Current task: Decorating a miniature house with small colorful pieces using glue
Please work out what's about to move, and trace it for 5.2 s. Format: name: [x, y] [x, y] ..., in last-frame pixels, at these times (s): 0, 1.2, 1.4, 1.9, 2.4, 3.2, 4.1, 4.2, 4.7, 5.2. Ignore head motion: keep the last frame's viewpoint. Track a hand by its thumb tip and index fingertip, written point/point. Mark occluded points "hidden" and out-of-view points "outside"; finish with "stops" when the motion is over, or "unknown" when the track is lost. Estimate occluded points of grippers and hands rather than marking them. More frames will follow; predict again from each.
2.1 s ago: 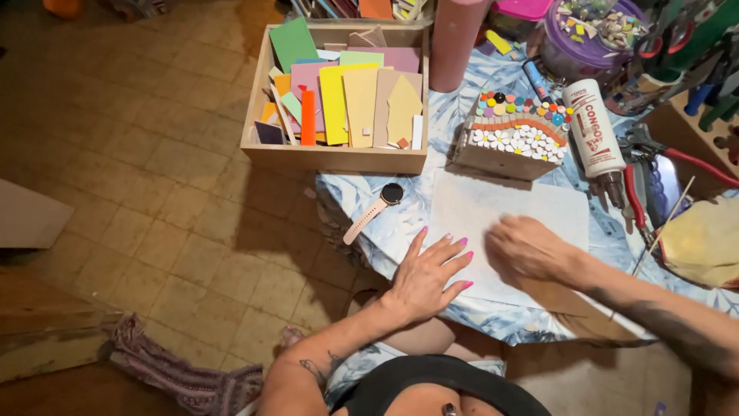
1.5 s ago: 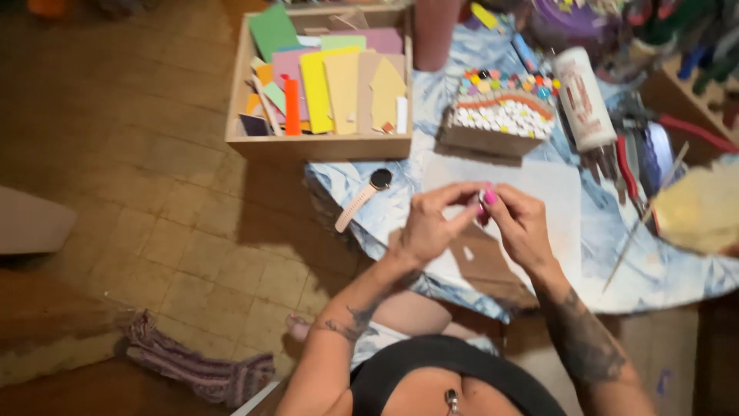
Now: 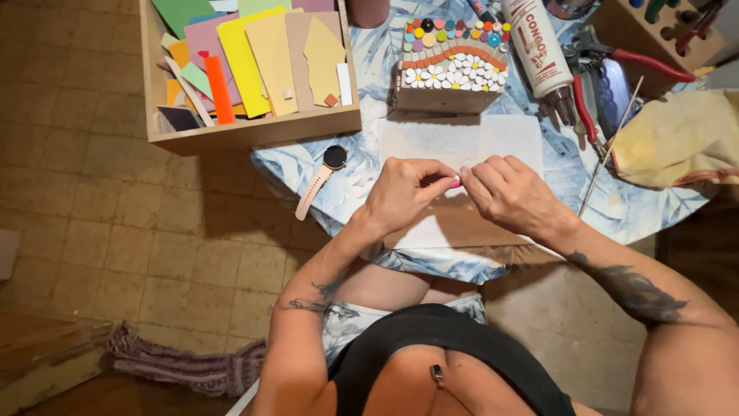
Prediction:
white glue bottle with dark nozzle: [539, 49] [640, 78] [636, 108] [627, 116] [619, 121] [628, 122] [532, 41] [525, 37] outside outside
small white petal-shaped tile: [457, 178] [466, 161] [471, 166] [472, 171] [470, 169] [469, 168] [462, 127] [462, 122] [458, 102] [450, 44]
left hand: [453, 180]/[456, 177] [473, 171]/[458, 158] [476, 174]/[463, 162] [476, 176]/[466, 166] [473, 176]/[462, 169] [473, 173]/[459, 172] [446, 148]/[447, 164] [444, 137]/[444, 153] [450, 98]/[455, 116] [454, 125]/[444, 116]
right hand: [470, 177]/[471, 177] [638, 111]/[631, 49] [610, 143]/[660, 89] [591, 154]/[647, 96] [589, 155]/[644, 115] [588, 159]/[666, 117] [521, 77]/[564, 49] [522, 73]/[564, 37] [459, 98]/[459, 101] [456, 41]/[458, 36]

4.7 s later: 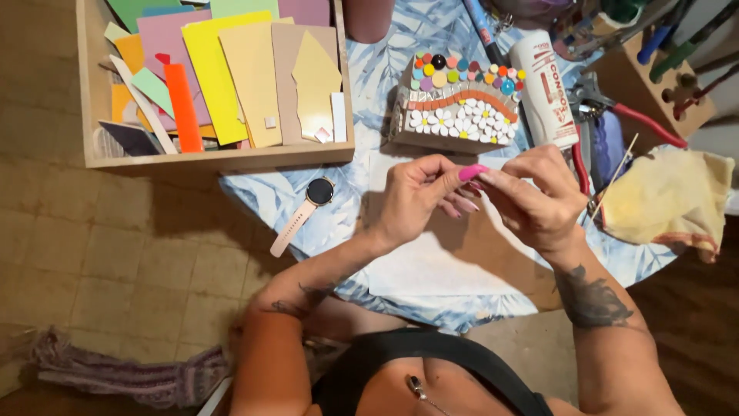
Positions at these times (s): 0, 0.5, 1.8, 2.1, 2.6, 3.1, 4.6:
small white petal-shaped tile: [479, 174] [469, 97] hidden hidden [450, 106] [446, 107] hidden
left hand: [470, 168]/[471, 183] [472, 199]/[458, 183] [476, 208]/[442, 203] [471, 208]/[449, 197] [469, 207]/[446, 198] stops
right hand: [482, 173]/[482, 175] [476, 95]/[479, 91] [476, 92]/[473, 82] [477, 111]/[474, 109] [462, 104]/[461, 104] [457, 110]/[455, 111] [457, 111]/[464, 102]

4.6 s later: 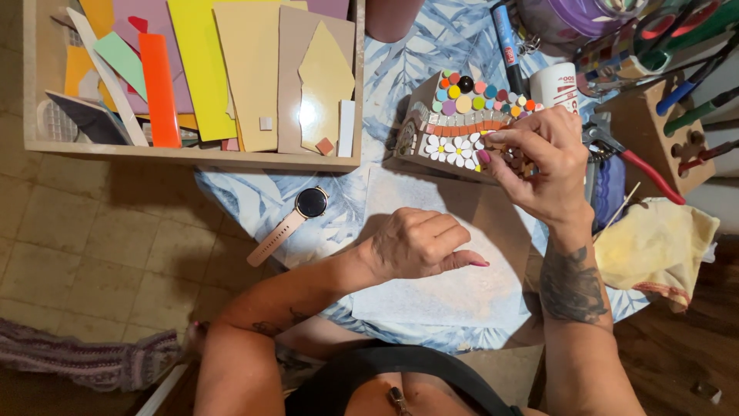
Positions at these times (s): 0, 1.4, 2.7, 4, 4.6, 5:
small white petal-shaped tile: hidden [493, 290] hidden [490, 320] [481, 309] [466, 317]
left hand: [485, 262]/[455, 245] [487, 302]/[492, 309] [431, 261]/[418, 259] [491, 342]/[507, 320] [480, 330]/[488, 316] [465, 330]/[469, 324]
right hand: [484, 149]/[493, 142] [485, 293]/[498, 282] [480, 228]/[482, 145] [501, 315]/[476, 313] [488, 299]/[470, 314] [474, 310]/[458, 322]

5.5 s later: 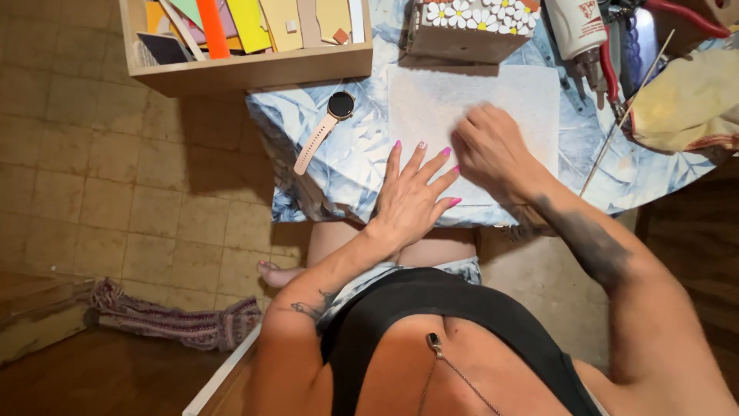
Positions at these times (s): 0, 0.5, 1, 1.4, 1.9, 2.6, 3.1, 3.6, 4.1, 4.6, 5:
small white petal-shaped tile: [470, 141] [465, 148] [461, 154] [459, 157] hidden hidden [459, 150] [458, 160] [461, 143] [463, 124] [466, 108]
left hand: [458, 198]/[455, 171] [459, 202]/[458, 169] [461, 170]/[461, 146] [457, 169]/[461, 149] [453, 212]/[451, 175] [459, 212]/[451, 169] [459, 167]/[457, 142] [459, 169]/[465, 148] [452, 219]/[454, 181] [454, 226]/[455, 180] [469, 129]/[469, 97]
right hand: [453, 133]/[464, 138] [501, 182]/[506, 175] [464, 147]/[457, 168] [460, 148]/[462, 175] [453, 151]/[465, 155] [487, 167]/[494, 167] [463, 148]/[468, 172] [460, 153]/[465, 174] [438, 143]/[445, 145] [512, 179]/[497, 172] [469, 107]/[459, 126]

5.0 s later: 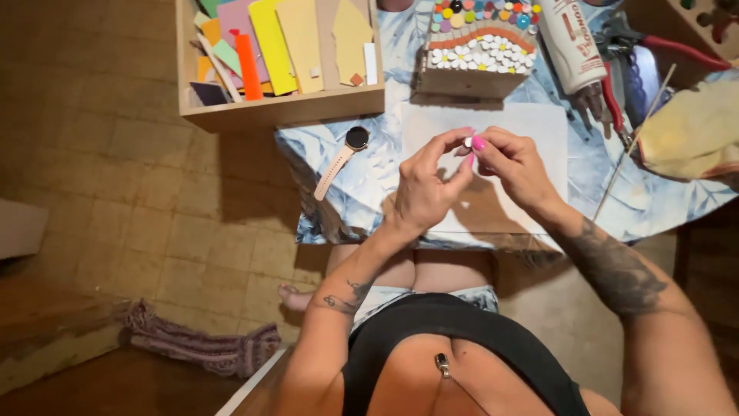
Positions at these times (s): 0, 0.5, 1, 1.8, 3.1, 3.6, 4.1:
small white petal-shaped tile: [469, 142] [470, 152] [469, 160] [467, 171] hidden hidden [450, 172]
left hand: [472, 161]/[470, 132] [471, 163]/[475, 145] [465, 257]/[461, 214] [463, 199]/[459, 170] [455, 242]/[453, 202] [456, 247]/[452, 202] [448, 188]/[448, 167]
right hand: [472, 141]/[465, 158] [473, 145]/[470, 164] [465, 193]/[473, 192] [472, 171]/[467, 185] [438, 129]/[439, 141] [516, 184]/[515, 180] [452, 174]/[450, 193]

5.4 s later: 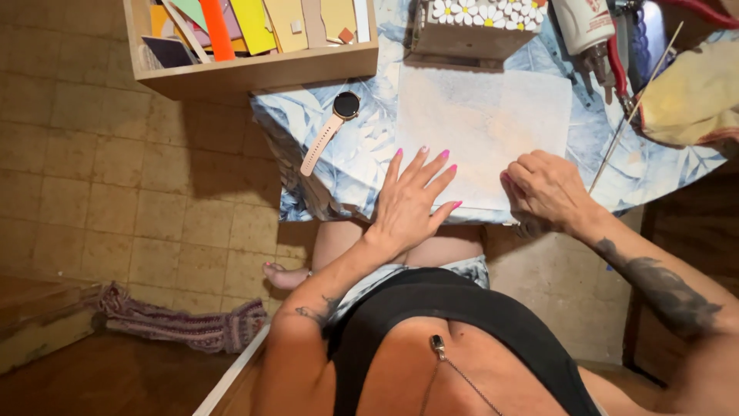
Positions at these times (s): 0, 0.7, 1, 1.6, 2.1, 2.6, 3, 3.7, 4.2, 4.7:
left hand: [455, 202]/[456, 170] [460, 209]/[456, 170] [475, 179]/[474, 139] [470, 164]/[476, 140] [458, 173]/[457, 143] [443, 188]/[443, 162] [474, 172]/[476, 138] [471, 163]/[481, 144] [471, 168]/[477, 150] [481, 175]/[474, 155]
right hand: [508, 180]/[518, 182] [495, 162]/[506, 157] [498, 155]/[499, 163] [478, 146]/[476, 168] [479, 162]/[488, 161] [462, 151]/[468, 150] [481, 154]/[486, 176] [483, 149]/[491, 178] [475, 163]/[480, 174] [482, 169]/[486, 165]

